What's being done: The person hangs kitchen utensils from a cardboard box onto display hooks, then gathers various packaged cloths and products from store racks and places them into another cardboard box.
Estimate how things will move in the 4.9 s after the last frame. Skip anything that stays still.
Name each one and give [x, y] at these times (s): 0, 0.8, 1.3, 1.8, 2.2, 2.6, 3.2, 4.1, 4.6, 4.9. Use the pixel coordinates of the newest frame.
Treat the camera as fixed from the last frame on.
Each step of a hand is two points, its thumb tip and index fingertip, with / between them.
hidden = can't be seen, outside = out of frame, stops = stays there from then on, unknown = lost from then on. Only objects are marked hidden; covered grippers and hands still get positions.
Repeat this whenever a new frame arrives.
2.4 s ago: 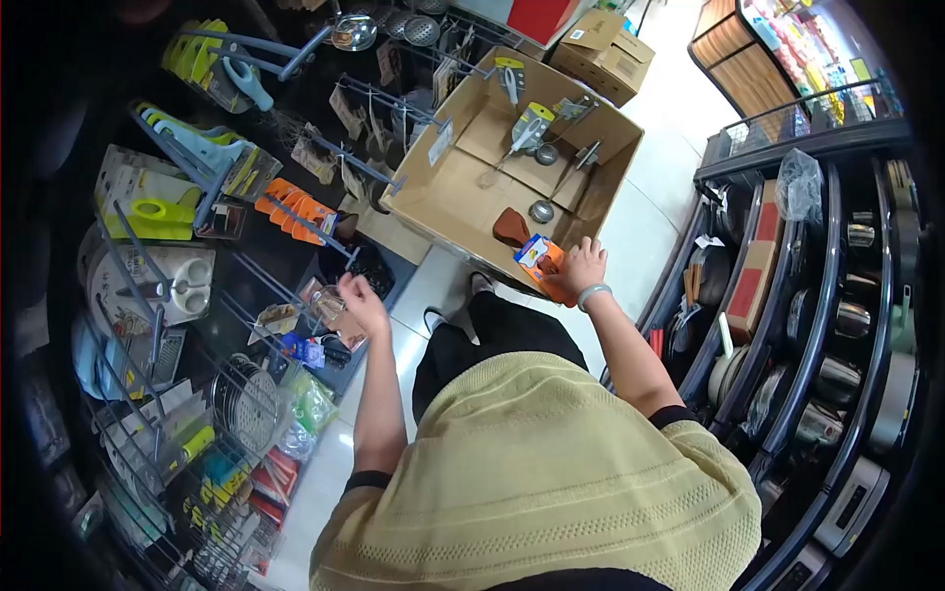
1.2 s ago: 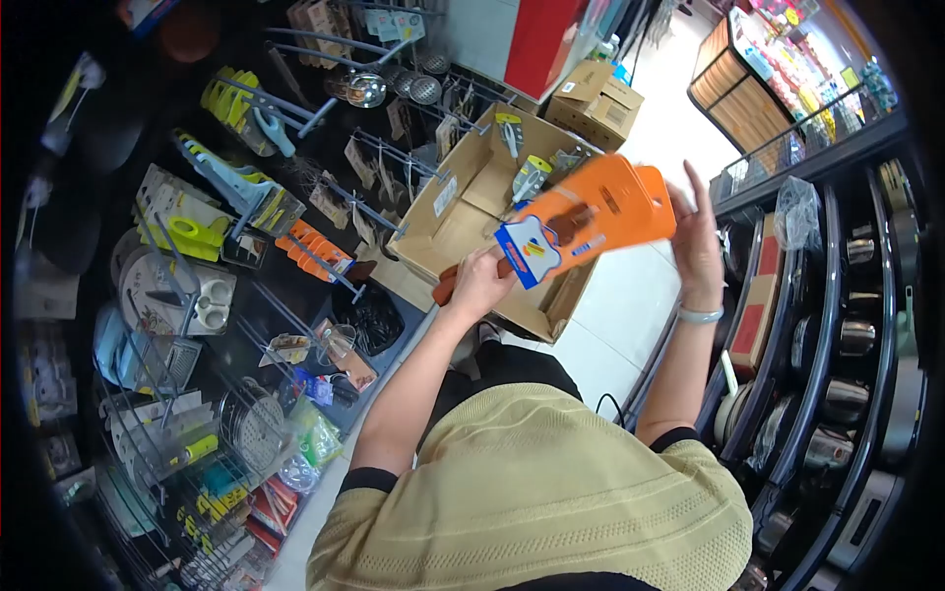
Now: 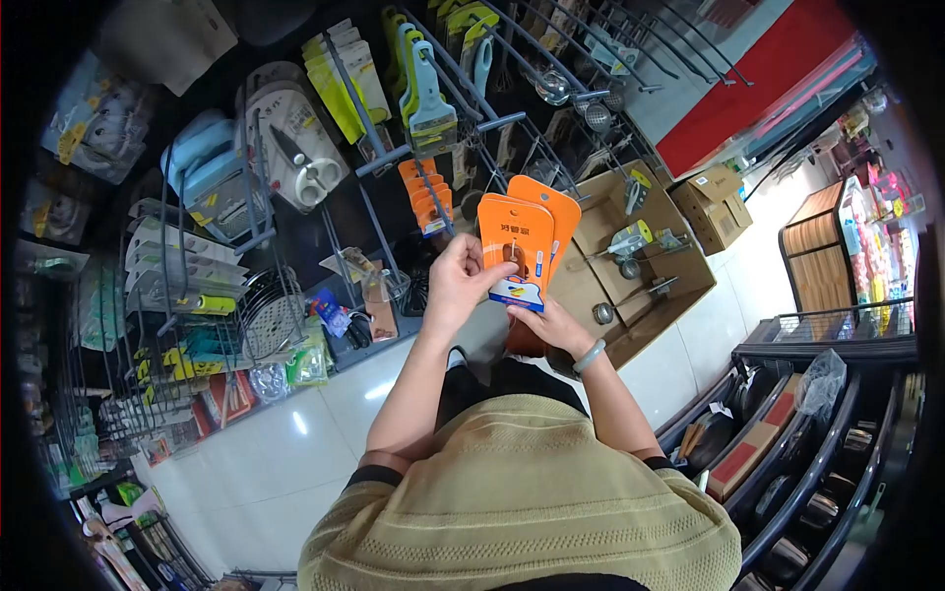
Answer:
brown spatula on orange card: [515, 266] [455, 300] [453, 274] [450, 258] [437, 229] [433, 226] [433, 226] [433, 226] hidden hidden
brown spatula on orange card: [536, 254] [623, 269] [617, 277] [620, 284] [586, 282] [537, 277] [493, 299] [460, 281] [448, 252] [442, 239]
brown spatula on orange card: [552, 248] [647, 267] [642, 275] [646, 282] [612, 276] [563, 269] [543, 277] [627, 284] [618, 283] [572, 285]
left hand: [509, 266]/[491, 259] [446, 297]/[443, 300] [443, 269]/[443, 276] [439, 257]/[438, 262] [428, 232]/[426, 233] [489, 277]/[485, 263] [472, 293]/[474, 289] [447, 269]/[445, 273] [438, 243]/[435, 248] [433, 246]/[426, 248]
right hand: [510, 314]/[507, 292] [592, 291]/[586, 296] [586, 300]/[581, 304] [588, 304]/[584, 308] [563, 308]/[557, 316] [526, 317]/[522, 312] [528, 316]/[524, 306] [616, 306]/[591, 318] [606, 303]/[586, 318] [557, 311]/[551, 325]

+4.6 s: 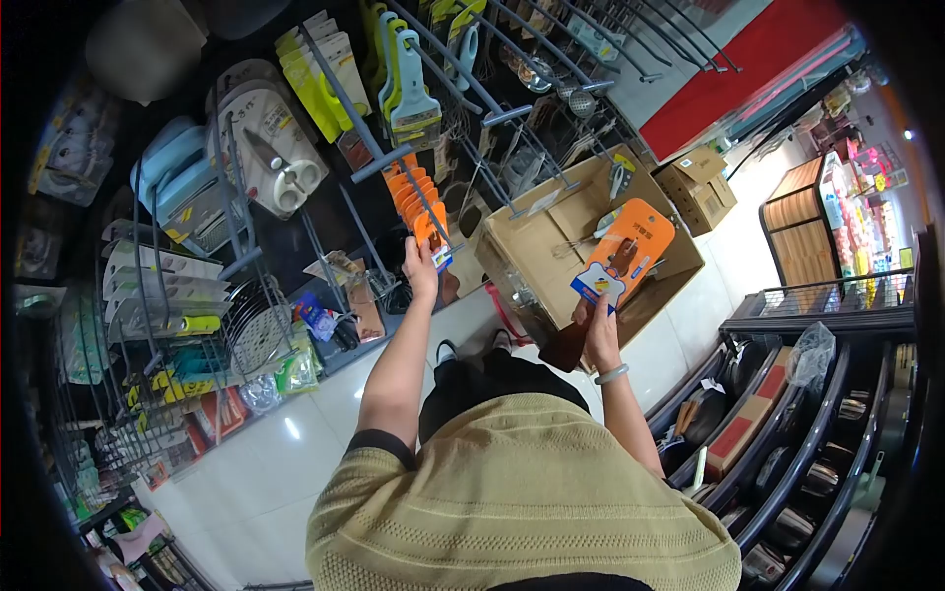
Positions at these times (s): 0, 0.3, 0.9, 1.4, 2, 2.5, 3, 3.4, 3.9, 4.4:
brown spatula on orange card: [436, 248] [428, 235] [424, 222] [424, 222] [424, 222] hidden hidden hidden hidden hidden
brown spatula on orange card: [613, 270] [566, 275] [494, 292] [452, 287] [446, 263] [432, 242] [425, 230] stops
steel ladle with dark handle: [624, 281] [624, 281] [624, 281] [624, 281] [624, 281] [624, 281] [624, 281] [624, 281] [619, 284] [643, 247]
left hand: [424, 239]/[422, 245] [420, 243]/[412, 245] [472, 281]/[475, 286] [443, 273]/[443, 280] [435, 257]/[435, 264] [419, 227]/[422, 230] [482, 277]/[482, 283] [532, 288]/[521, 284] [531, 291]/[520, 289] [558, 294]/[548, 294]
right hand: [603, 293]/[583, 308] [554, 303]/[549, 317] [485, 328]/[477, 312] [533, 298]/[527, 282] [548, 300]/[539, 289] [560, 302]/[552, 294] [609, 291]/[605, 298] [627, 274]/[622, 275] [631, 268]/[628, 271] [658, 235]/[650, 240]

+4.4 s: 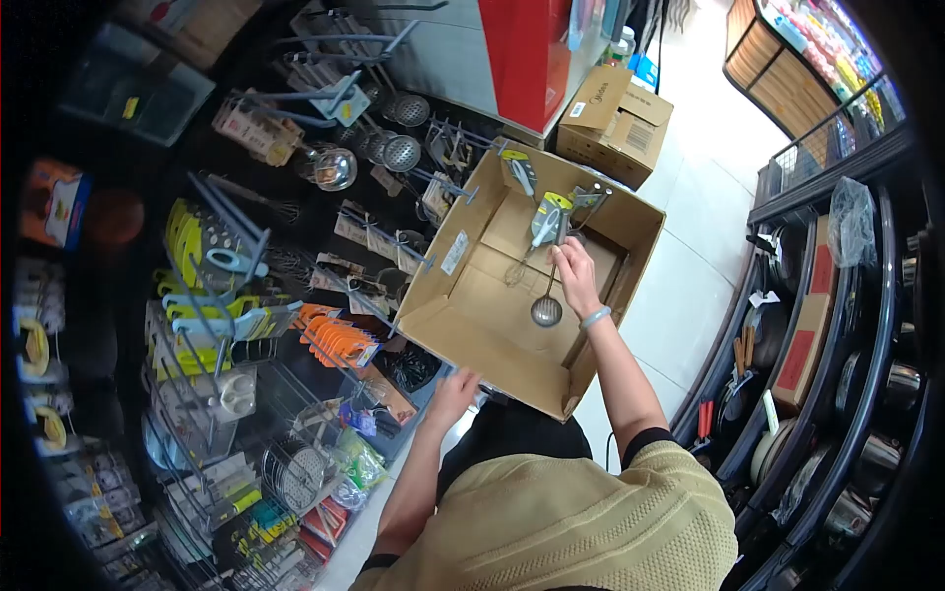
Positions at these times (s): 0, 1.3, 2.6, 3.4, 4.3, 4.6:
steel ladle with dark handle: [554, 269] [459, 182] [416, 68] hidden hidden hidden
whisk with pale handle on green card: [540, 229] [540, 229] [540, 229] [541, 230] [529, 230] [496, 259]
left hand: [476, 377]/[471, 375] [409, 372]/[402, 357] [418, 391]/[418, 383] [467, 363]/[456, 369] [465, 383]/[462, 383] [436, 360]/[426, 350]
right hand: [557, 252]/[554, 259] [450, 98]/[463, 52] [398, 51]/[397, 31] [530, 248]/[531, 243] [520, 252]/[522, 246] [495, 300]/[504, 290]

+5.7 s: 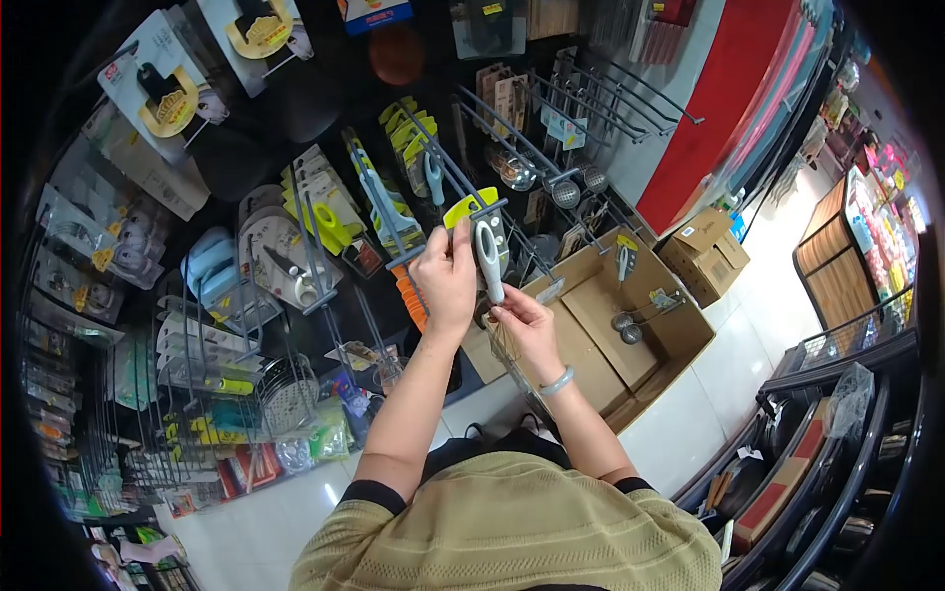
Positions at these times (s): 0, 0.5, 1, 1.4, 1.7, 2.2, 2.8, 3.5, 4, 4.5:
whisk with pale handle on green card: [489, 269] [444, 195] [443, 193] [443, 193] [443, 193] [443, 193] [443, 193] hidden hidden hidden
whisk with pale handle on green card: [625, 259] [625, 259] [625, 259] [624, 249] [626, 252] [632, 280] [512, 290] [475, 238] [450, 203] [450, 203]
left hand: [462, 225]/[460, 244] [425, 169]/[425, 183] [530, 363]/[512, 362] [541, 382]/[528, 372] [539, 385]/[526, 373] [568, 350]/[562, 331] [497, 263]/[494, 261] [455, 209]/[453, 212] [444, 207]/[423, 202] [494, 335]/[494, 333]
right hand: [497, 312]/[498, 284] [539, 325]/[548, 301] [602, 304]/[605, 299] [628, 255]/[630, 249] [633, 253]/[632, 249] [659, 262]/[662, 256] [538, 297]/[552, 250] [535, 302]/[549, 252] [636, 328]/[642, 329] [649, 301]/[663, 316]

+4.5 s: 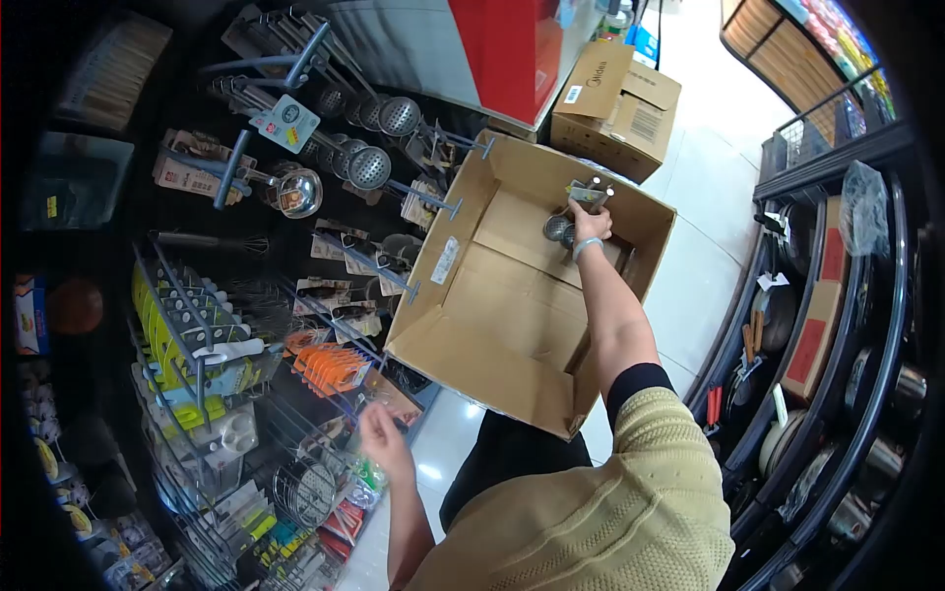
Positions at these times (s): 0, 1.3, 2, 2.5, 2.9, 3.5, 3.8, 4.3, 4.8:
small steel skimmer with tag: [589, 214] [453, 210] [450, 90] [423, 100] [382, 121] hidden hidden hidden hidden
small steel skimmer with tag: [577, 205] [485, 258] [478, 136] [433, 129] [394, 129] [406, 193] [388, 189] [336, 155] [299, 175]
left hand: [380, 410]/[381, 403] [421, 435]/[425, 431] [394, 441]/[399, 436] [406, 438]/[410, 433] [405, 444]/[409, 438] [426, 445]/[430, 442] [421, 451]/[425, 445] [410, 457]/[414, 453] [400, 460]/[405, 455]
right hand: [570, 202]/[598, 207] [454, 226]/[447, 231] [444, 93]/[447, 100] [386, 84]/[400, 87] [357, 78]/[374, 76] [343, 142]/[379, 131] [324, 138]/[361, 130] [282, 113]/[320, 102] [408, 262]/[424, 238]

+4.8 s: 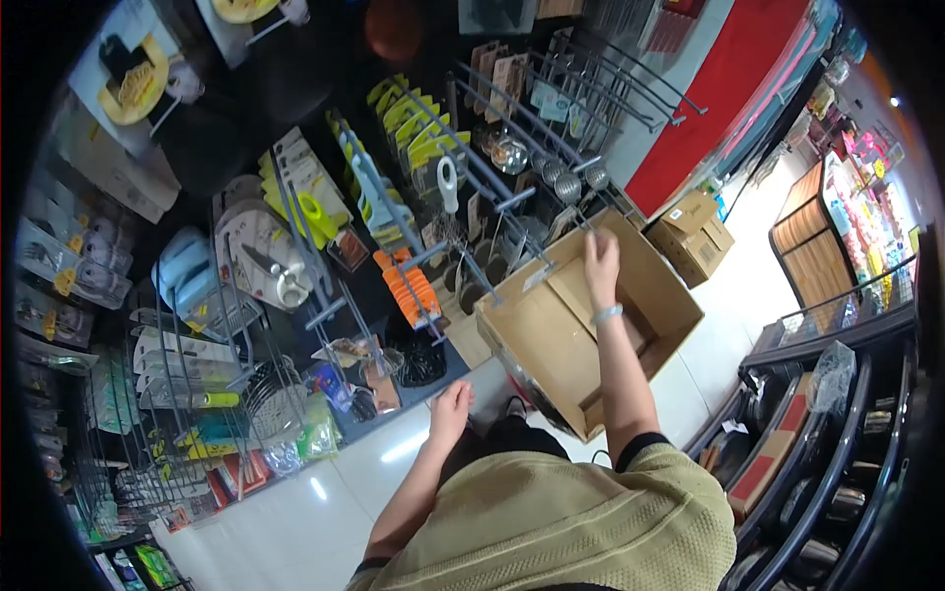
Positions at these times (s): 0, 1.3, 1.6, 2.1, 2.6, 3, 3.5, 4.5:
large open cardboard box: [588, 321] [581, 337] [584, 335] [572, 339] [576, 347] [552, 341] stops
left hand: [467, 387]/[470, 387] [472, 496]/[470, 493] [452, 515]/[451, 511] [405, 561]/[404, 557] [399, 569]/[400, 567] [380, 573]/[379, 570] outside/[345, 588] outside
right hand: [588, 236]/[600, 230] [543, 441]/[554, 440] [548, 434]/[560, 430] [559, 427]/[572, 415] [550, 429]/[563, 416] [496, 464]/[513, 447] [367, 541]/[366, 535] [246, 590]/[250, 588]

